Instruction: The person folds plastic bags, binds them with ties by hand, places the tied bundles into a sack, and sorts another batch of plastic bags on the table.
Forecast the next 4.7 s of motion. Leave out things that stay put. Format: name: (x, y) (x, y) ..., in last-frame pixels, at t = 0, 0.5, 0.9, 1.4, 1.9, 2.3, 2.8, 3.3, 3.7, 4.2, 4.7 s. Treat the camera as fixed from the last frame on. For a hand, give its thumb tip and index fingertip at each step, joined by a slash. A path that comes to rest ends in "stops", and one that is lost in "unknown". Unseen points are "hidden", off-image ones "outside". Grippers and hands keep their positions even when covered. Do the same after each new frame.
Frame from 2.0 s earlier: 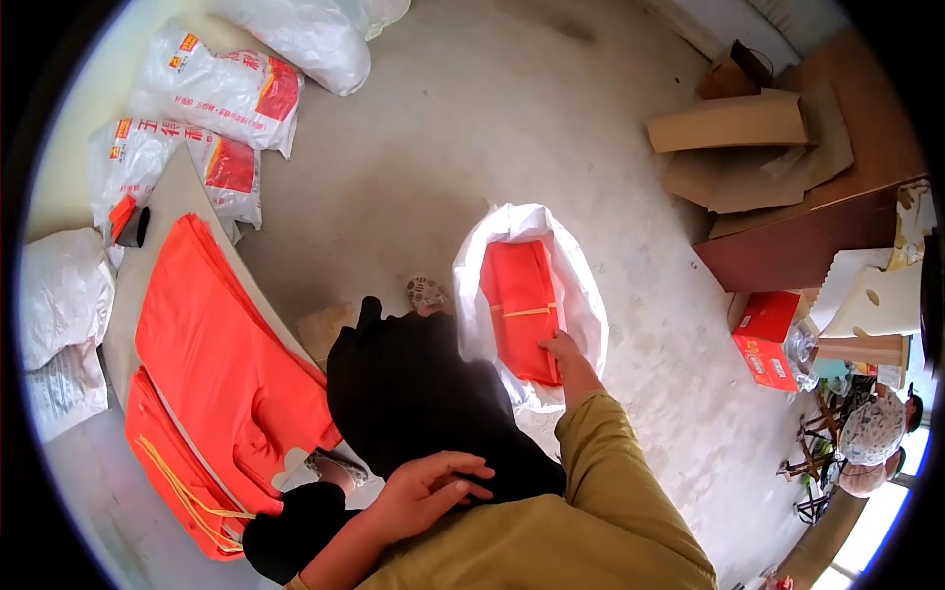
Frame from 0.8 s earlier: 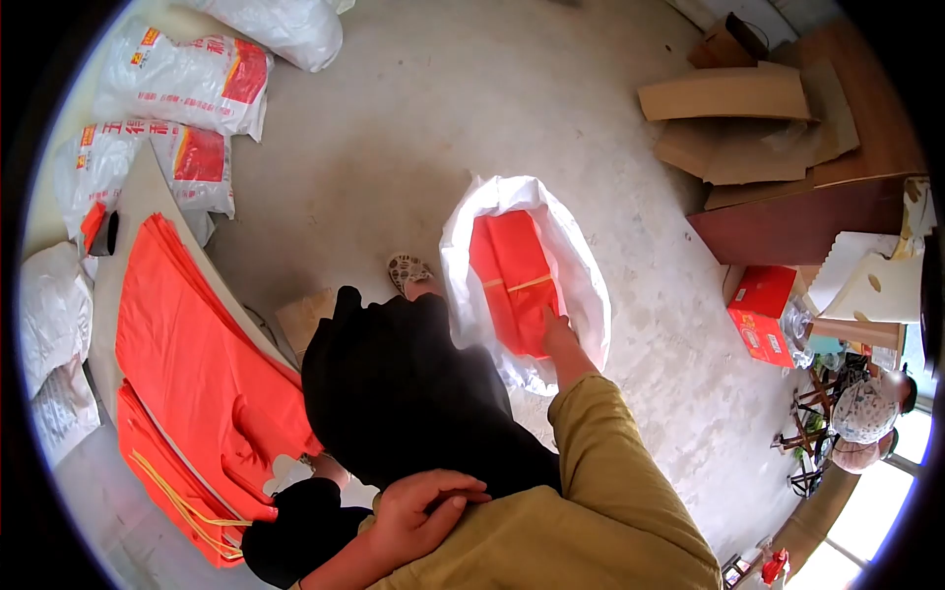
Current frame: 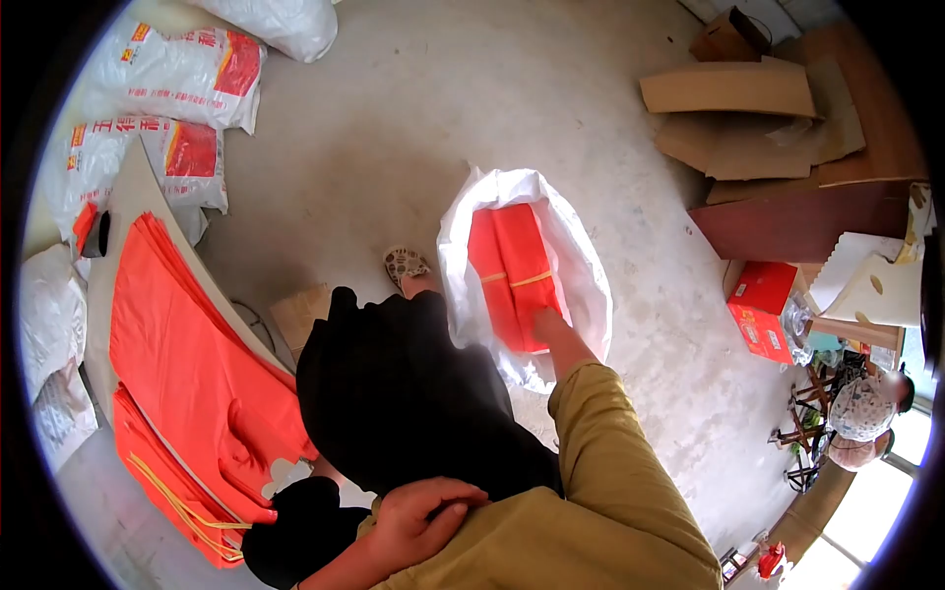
tied bundle of red plastic bags: (529, 277) (522, 238) (523, 230) (525, 270) (518, 276) (517, 282) (501, 291) (518, 290) stops
right hand: (537, 327)/(537, 320) (509, 285)/(500, 261) (506, 272)/(493, 250) (538, 321)/(534, 314) (542, 354)/(546, 348) (543, 358)/(542, 349) (546, 348)/(546, 347) (539, 361)/(541, 358) (544, 366)/(546, 361) (539, 362)/(543, 355) (522, 341)/(520, 339)

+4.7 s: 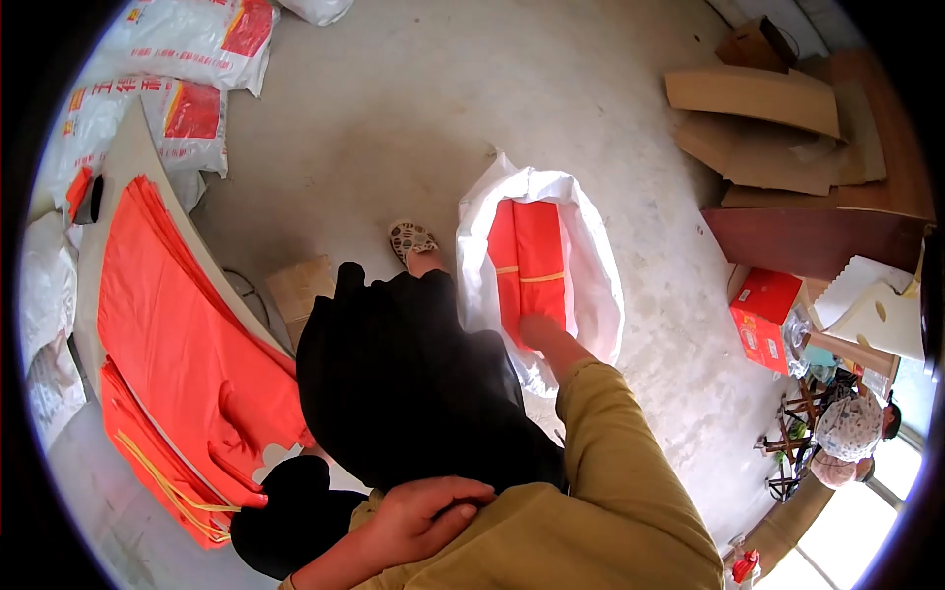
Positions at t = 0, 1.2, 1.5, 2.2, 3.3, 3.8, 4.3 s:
tied bundle of red plastic bags: (540, 276) (539, 304) (541, 302) (514, 268) (441, 402) hidden hidden
small bunch of yellow ties: (167, 485) (167, 485) (167, 485) (167, 485) (167, 485) (167, 485) (177, 503)
left hand: (475, 511)/(488, 489) (474, 511)/(484, 497) (449, 535)/(466, 527) (439, 477)/(453, 455) (437, 497)/(439, 480) (355, 521)/(344, 509) (181, 500)/(180, 502)
right hand: (526, 326)/(523, 324) (517, 310)/(510, 297) (525, 302)/(522, 281) (529, 246)/(521, 224) (515, 344)/(516, 334) (451, 264)/(437, 244) (226, 449)/(208, 443)

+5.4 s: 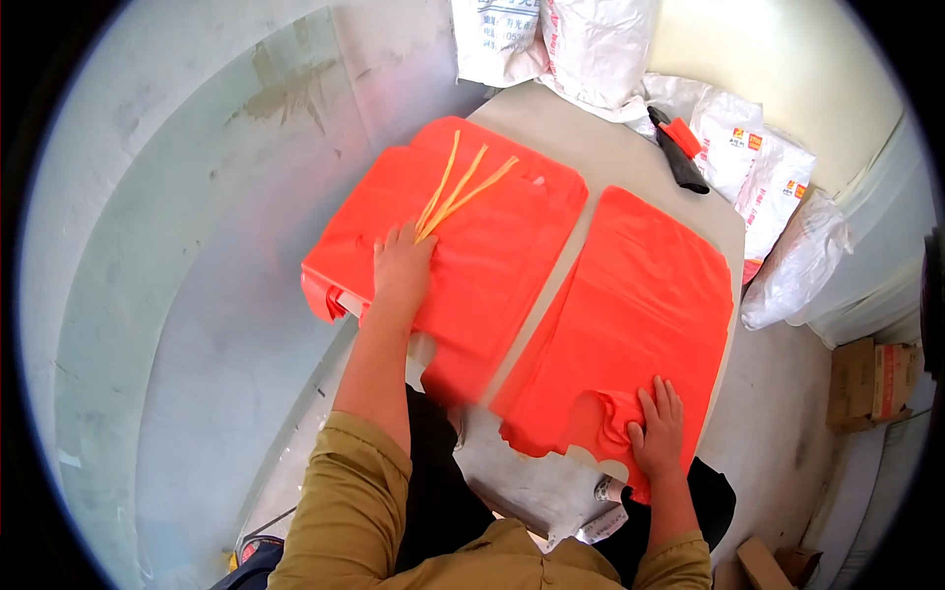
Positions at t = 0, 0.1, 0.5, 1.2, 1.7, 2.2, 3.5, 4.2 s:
left hand: (422, 256)/(429, 236) (436, 259)/(435, 235) (574, 385)/(595, 348) (588, 406)/(614, 385) (604, 409)/(622, 392) (635, 394)/(625, 393) (571, 310)/(566, 302) (543, 400)/(549, 354)
right hand: (633, 425)/(644, 394) (633, 424)/(642, 393) (639, 420)/(647, 393) (648, 423)/(642, 407) (645, 422)/(644, 407) (640, 413)/(645, 395) (666, 398)/(656, 410) (641, 417)/(638, 409)

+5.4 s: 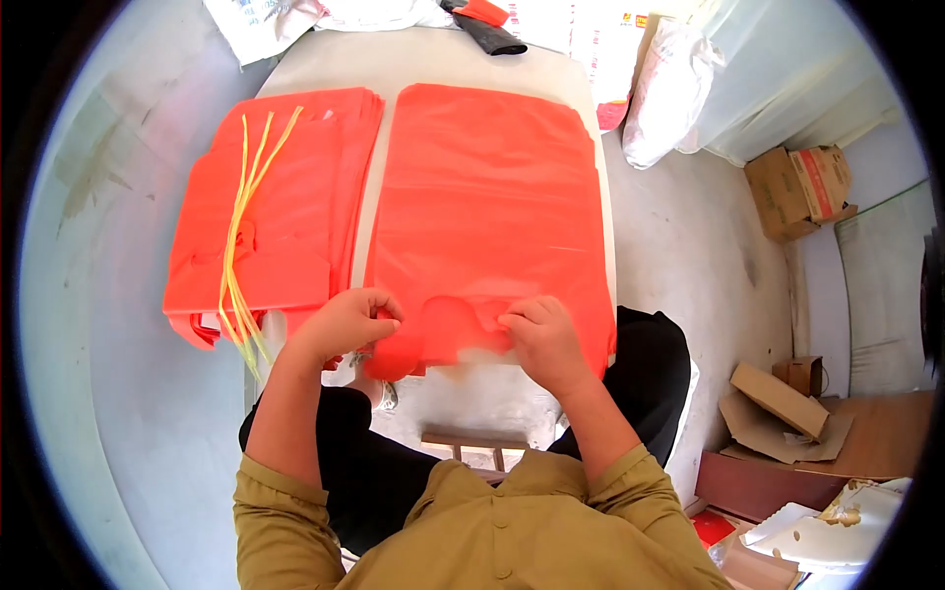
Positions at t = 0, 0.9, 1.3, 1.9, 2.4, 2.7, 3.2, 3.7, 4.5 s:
left hand: (393, 326)/(399, 323) (390, 325)/(392, 301) (406, 267)/(398, 222) (413, 260)/(412, 212) (413, 258)/(410, 211) (412, 257)/(410, 210) (414, 258)/(410, 209) (418, 248)/(412, 207) (405, 238)/(402, 199)
right hand: (517, 327)/(509, 321) (530, 309)/(526, 280) (524, 272)/(528, 235) outside (626, 545)/(614, 535) outside outside (551, 293)/(564, 253) (616, 271)/(607, 251)

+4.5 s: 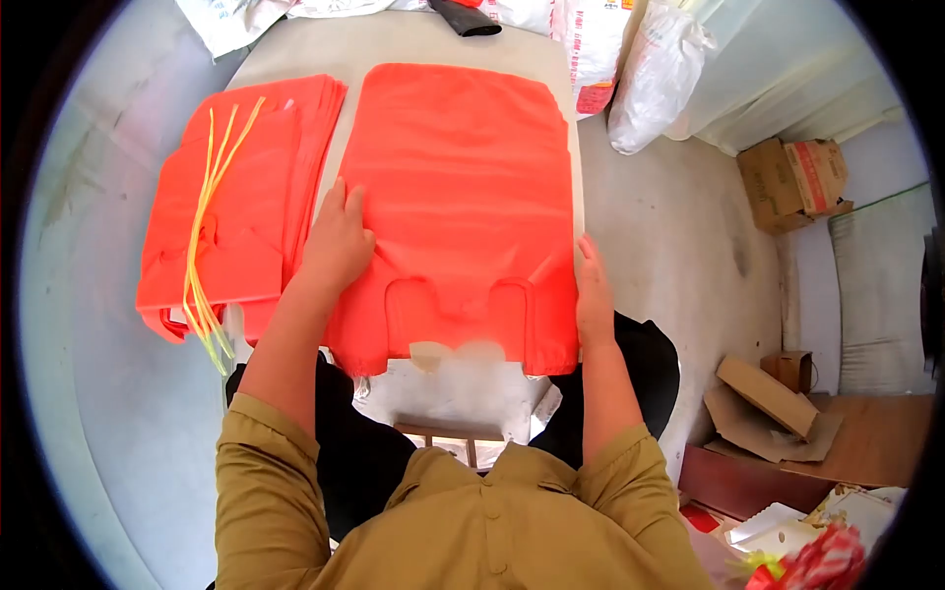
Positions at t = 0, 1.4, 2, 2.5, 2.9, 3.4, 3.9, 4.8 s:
large pile of white and red plastic bags: (820, 560) (820, 560) (472, 254) (465, 232) (459, 198) (465, 181) (465, 174) (466, 188)
left hand: (356, 228)/(355, 187) (357, 276)/(359, 242) (248, 206)/(298, 191) (358, 214)/(349, 194) (378, 179)/(360, 167) (387, 179)/(370, 176) (401, 181)/(383, 159) (404, 176)/(371, 159)
right hand: (581, 261)/(574, 239) (580, 309)/(567, 307) (578, 314)/(565, 307) (570, 284)/(601, 244) (559, 219)/(594, 183) (569, 199)/(585, 173) (574, 182)/(580, 164) (608, 169)/(584, 179)

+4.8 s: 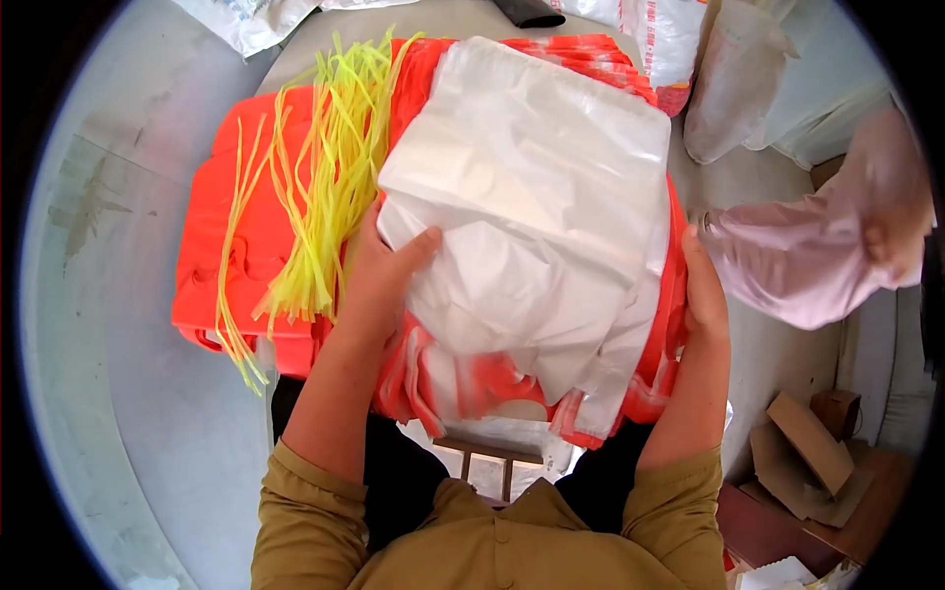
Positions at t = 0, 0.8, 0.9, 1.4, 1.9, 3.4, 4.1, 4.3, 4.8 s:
large pile of white and red plastic bags: (524, 221) (530, 225) (521, 229) (514, 225) (559, 218) (621, 191) (612, 187) (574, 181) (552, 186)
left hand: (440, 230)/(405, 195) (435, 218)/(412, 186) (433, 216)/(416, 187) (472, 257)/(465, 189) (560, 339)/(598, 327) (581, 266)/(585, 229) (585, 229)/(570, 202) (544, 230)/(534, 210) (503, 198)/(497, 185)
right hand: (694, 220)/(662, 221) (709, 228)/(661, 220) (704, 230)/(655, 223) (690, 263)/(673, 252) (707, 267)/(663, 257) (681, 296)/(687, 247) (660, 295)/(668, 257) (721, 244)/(701, 248) (664, 222)/(660, 202)

